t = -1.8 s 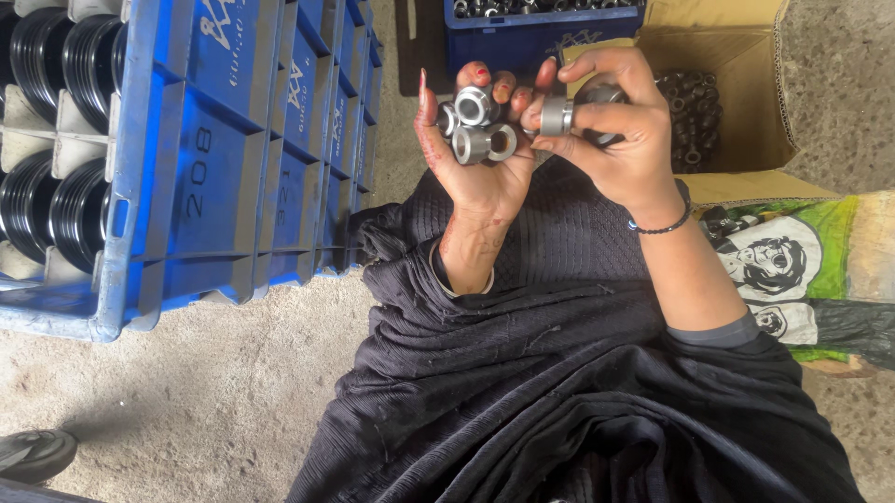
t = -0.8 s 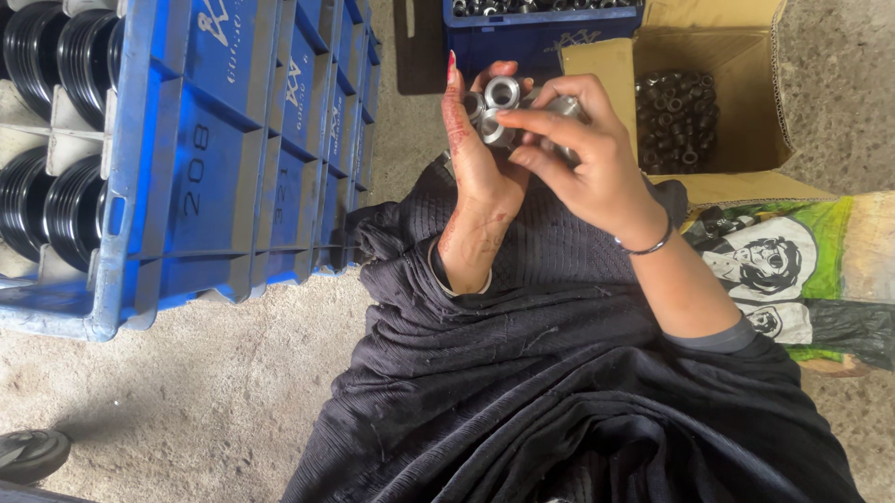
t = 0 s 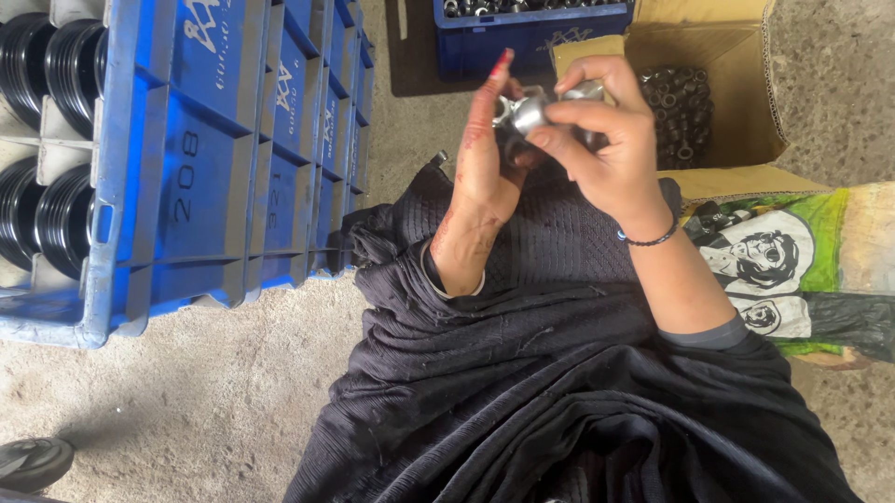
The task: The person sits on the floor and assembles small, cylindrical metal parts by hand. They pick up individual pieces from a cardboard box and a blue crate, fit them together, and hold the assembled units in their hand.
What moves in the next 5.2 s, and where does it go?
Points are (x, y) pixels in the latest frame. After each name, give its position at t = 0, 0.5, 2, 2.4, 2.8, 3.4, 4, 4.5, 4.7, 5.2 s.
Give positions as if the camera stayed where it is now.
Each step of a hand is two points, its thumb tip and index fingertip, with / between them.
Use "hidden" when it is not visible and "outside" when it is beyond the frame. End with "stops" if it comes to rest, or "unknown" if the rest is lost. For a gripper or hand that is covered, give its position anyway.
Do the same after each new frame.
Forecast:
handful of metal bushings: (510, 123) (537, 137) (540, 138) (539, 139) (532, 140) (522, 130) (480, 117) (497, 90) (496, 94) (516, 128)
handful of metal bushings: (585, 112) (608, 96) (612, 95) (611, 99) (606, 99) (601, 99) outside hidden hidden hidden
left hand: (491, 71)/(516, 90) (535, 94)/(554, 81) (538, 98)/(560, 72) (538, 95)/(562, 69) (539, 97)/(560, 72) (500, 89)/(523, 67) (427, 102)/(466, 101) (445, 59)/(497, 66) (435, 47)/(495, 51) (473, 61)/(517, 75)
right hand: (532, 139)/(544, 119) (560, 115)/(566, 105) (557, 114)/(565, 98) (555, 117)/(565, 106) (555, 128)/(562, 104) (593, 88)/(583, 84) outside outside (508, 48)/(500, 12) (510, 126)/(537, 100)

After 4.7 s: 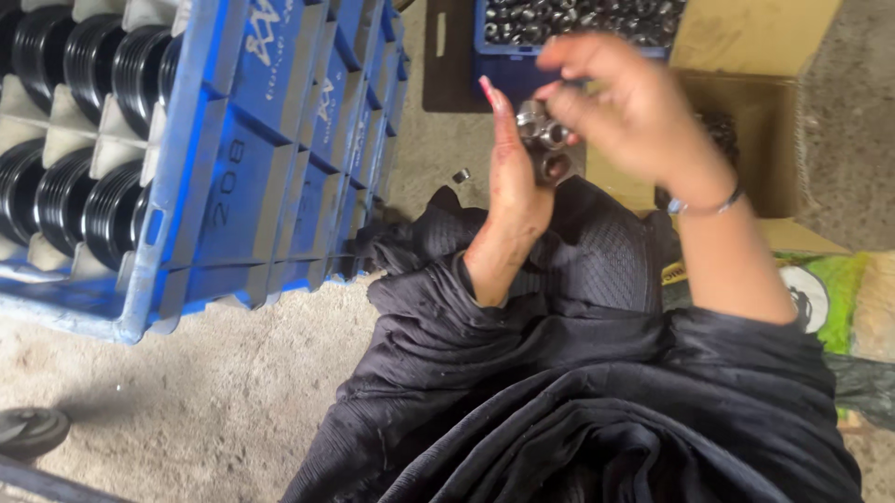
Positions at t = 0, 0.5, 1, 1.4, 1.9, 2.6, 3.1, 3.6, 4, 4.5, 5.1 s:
handful of metal bushings: (544, 138) (560, 174) (571, 188) (575, 187) (578, 188) (579, 186) (578, 188) (575, 189) (575, 192) (581, 194) (583, 201)
metal bushing: hidden (574, 158) (594, 136) (602, 135) (610, 134) (612, 142) (611, 140) (607, 139) (608, 138) (616, 135) (628, 153)
left hand: (492, 90)/(548, 99) (529, 108)/(567, 124) (568, 136)/(592, 131) (572, 134)/(598, 120) (581, 140)/(603, 114) (588, 142)/(606, 111) (586, 143)/(604, 113) (583, 143)/(606, 118) (585, 144)/(602, 114) (585, 147)/(605, 144) (598, 158)/(614, 159)
right hand: (566, 103)/(561, 69) (559, 175)/(588, 155) (585, 160)/(593, 145) (590, 162)/(601, 143) (592, 164)/(605, 144) (601, 167)/(610, 149) (598, 171)/(610, 149) (591, 172)/(606, 151) (597, 170)/(609, 146) (608, 154)/(616, 145) (656, 119)/(634, 158)

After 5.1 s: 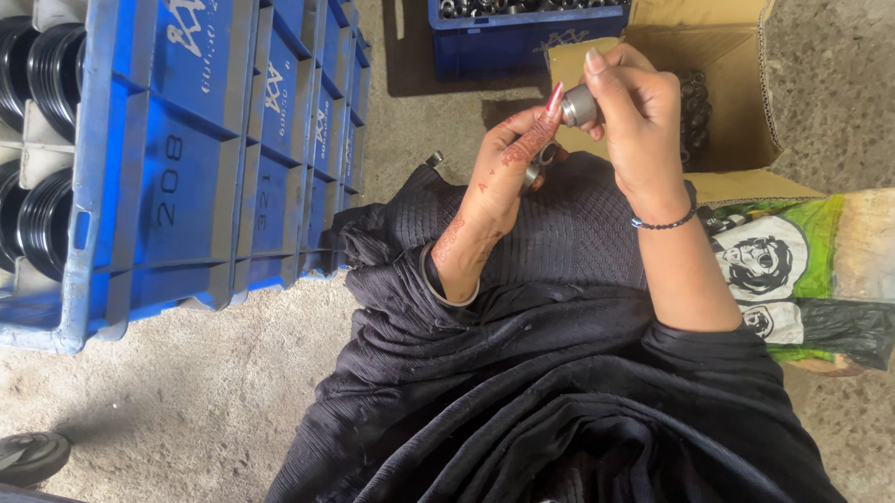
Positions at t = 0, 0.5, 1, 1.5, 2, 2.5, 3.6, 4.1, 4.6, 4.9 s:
handful of metal bushings: (540, 162) (536, 160) (538, 163) (537, 163) (530, 164) (429, 174) (483, 142) (534, 132) (534, 136) (542, 143)
metal bushing: (578, 105) (565, 105) (569, 111) (563, 111) (563, 102) (475, 137) hidden hidden hidden hidden
left hand: (549, 115)/(568, 115) (536, 109)/(560, 113) (542, 116)/(566, 124) (539, 116)/(562, 122) (535, 114)/(552, 123) (431, 150)/(424, 140) (465, 97)/(474, 92) (541, 89)/(543, 52) (524, 72)/(542, 63) (534, 90)/(554, 79)
right hand: (596, 62)/(582, 109) (571, 100)/(580, 120) (574, 81)/(571, 113) (558, 100)/(577, 121) (573, 65)/(560, 99) (464, 117)/(463, 122) (504, 100)/(502, 78) (568, 84)/(552, 91) (556, 107)/(562, 95) (555, 97)/(568, 88)

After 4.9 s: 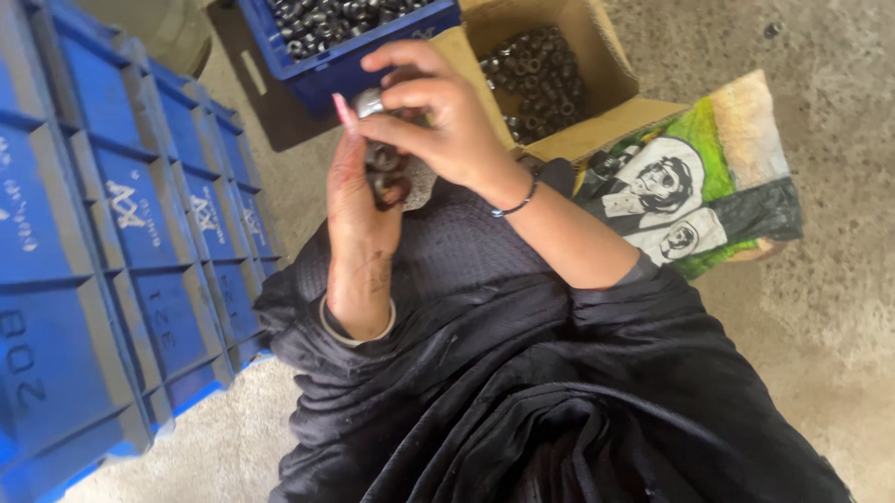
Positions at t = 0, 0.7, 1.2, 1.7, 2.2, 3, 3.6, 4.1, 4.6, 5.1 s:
handful of metal bushings: (386, 170) (392, 181) (389, 180) (385, 178) (383, 176) (353, 156) (374, 178) stops
metal bushing: (369, 103) (388, 113) (392, 113) (389, 110) (390, 109) (431, 89) (427, 127) (429, 121) stops
metal bushing: hidden hidden hidden hidden hidden (348, 138) (371, 132) (378, 120) stops
left hand: (351, 128)/(371, 107) (368, 131)/(378, 99) (366, 130)/(380, 96) (366, 133)/(373, 91) (371, 133)/(376, 92) (299, 136)/(335, 92) (333, 125)/(368, 94) (353, 131)/(357, 95) (362, 134)/(367, 104) (358, 130)/(371, 98)
right hand: (366, 131)/(376, 117) (379, 154)/(374, 128) (385, 148)/(379, 122) (382, 144)/(381, 124) (384, 147)/(382, 124) (459, 71)/(417, 46) (378, 154)/(382, 128) (379, 155)/(391, 127) stops

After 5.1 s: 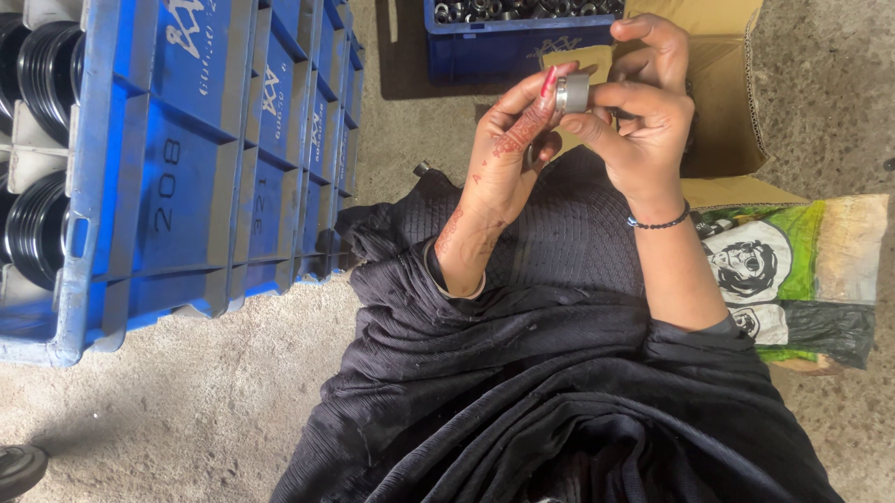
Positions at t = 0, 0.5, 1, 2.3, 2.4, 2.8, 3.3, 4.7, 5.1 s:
metal bushing: (622, 113) (621, 111) (617, 110) (576, 139) (572, 141) (614, 122) stops
metal bushing: (572, 92) (569, 89) (571, 92) (573, 102) (573, 104) (626, 79) stops
metal bushing: hidden hidden hidden (517, 124) (521, 129) (565, 93) (571, 89) (567, 92) (574, 95)
left hand: (543, 94)/(566, 70) (543, 94)/(559, 65) (545, 95)/(559, 68) (482, 75)/(503, 46) (464, 81)/(510, 40) (534, 91)/(551, 71) (541, 91)/(562, 69) (541, 98)/(553, 67) (549, 100)/(555, 58)
right hand: (560, 124)/(576, 103) (555, 122)/(575, 103) (556, 127)/(576, 106) (519, 151)/(528, 124) (517, 158)/(530, 130) (547, 120)/(569, 104) (551, 119)/(572, 103) stops

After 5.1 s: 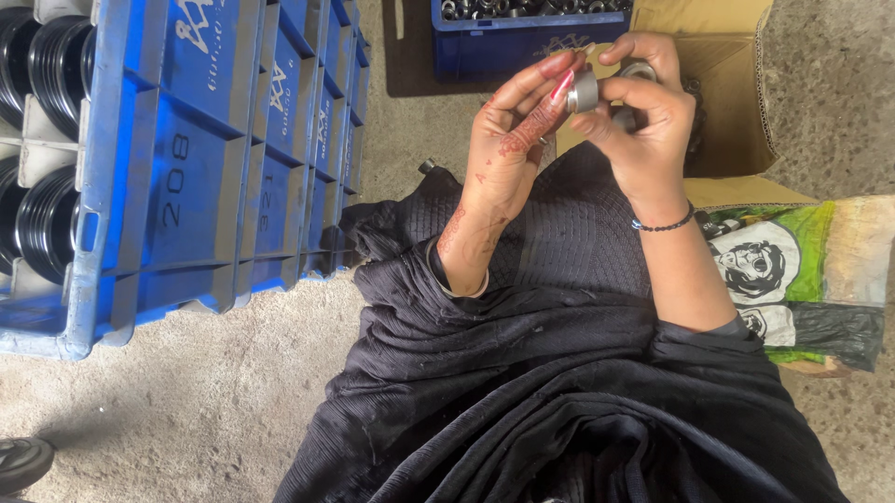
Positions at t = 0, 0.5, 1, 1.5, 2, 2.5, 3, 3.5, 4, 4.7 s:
metal bushing: (625, 117) (626, 116) (627, 113) (626, 112) (628, 111) (623, 116) (593, 39) hidden hidden hidden
left hand: (558, 97)/(565, 55) (552, 95)/(561, 64) (553, 94)/(558, 64) (550, 92)/(557, 62) (552, 96)/(561, 64) (544, 96)/(531, 53) (513, 101)/(514, 92) (551, 78)/(554, 72) (540, 72)/(536, 68) (522, 73)/(526, 71)
right hand: (564, 121)/(583, 105) (561, 119)/(585, 105) (567, 113)/(583, 95) (565, 112)/(583, 99) (567, 109)/(586, 97) (577, 105)/(583, 98) (601, 3)/(598, 9) outside (661, 117)/(678, 90) (623, 108)/(677, 82)

